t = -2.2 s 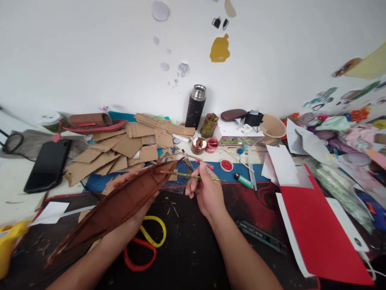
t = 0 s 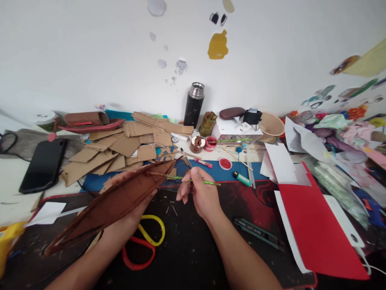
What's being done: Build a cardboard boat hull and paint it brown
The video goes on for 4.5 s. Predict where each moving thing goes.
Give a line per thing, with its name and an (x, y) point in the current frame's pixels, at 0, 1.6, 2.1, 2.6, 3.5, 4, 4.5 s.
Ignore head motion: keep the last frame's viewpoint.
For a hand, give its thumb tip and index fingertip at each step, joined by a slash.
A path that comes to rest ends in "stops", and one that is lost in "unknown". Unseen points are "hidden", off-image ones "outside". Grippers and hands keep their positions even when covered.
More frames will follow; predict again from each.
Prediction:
brown cardboard boat hull: (113, 203) (115, 208) (111, 209) (113, 207) (111, 205) (110, 204) (106, 206)
thin green paintbrush: (185, 180) (187, 179) (186, 181) (185, 181) (186, 180) (178, 188) (196, 174)
right hand: (193, 167)/(185, 180) (196, 166)/(187, 181) (196, 165)/(189, 181) (194, 166)/(186, 182) (197, 166)/(187, 182) (191, 171)/(181, 188) (208, 159)/(197, 173)

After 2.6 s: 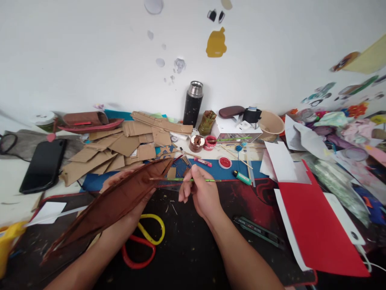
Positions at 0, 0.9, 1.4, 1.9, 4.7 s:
thin green paintbrush: (185, 180) (186, 179) (177, 186) (196, 173) (212, 148)
right hand: (193, 165)/(185, 181) (196, 165)/(186, 180) (189, 170)/(180, 187) (207, 158)/(197, 172) (209, 143)/(210, 147)

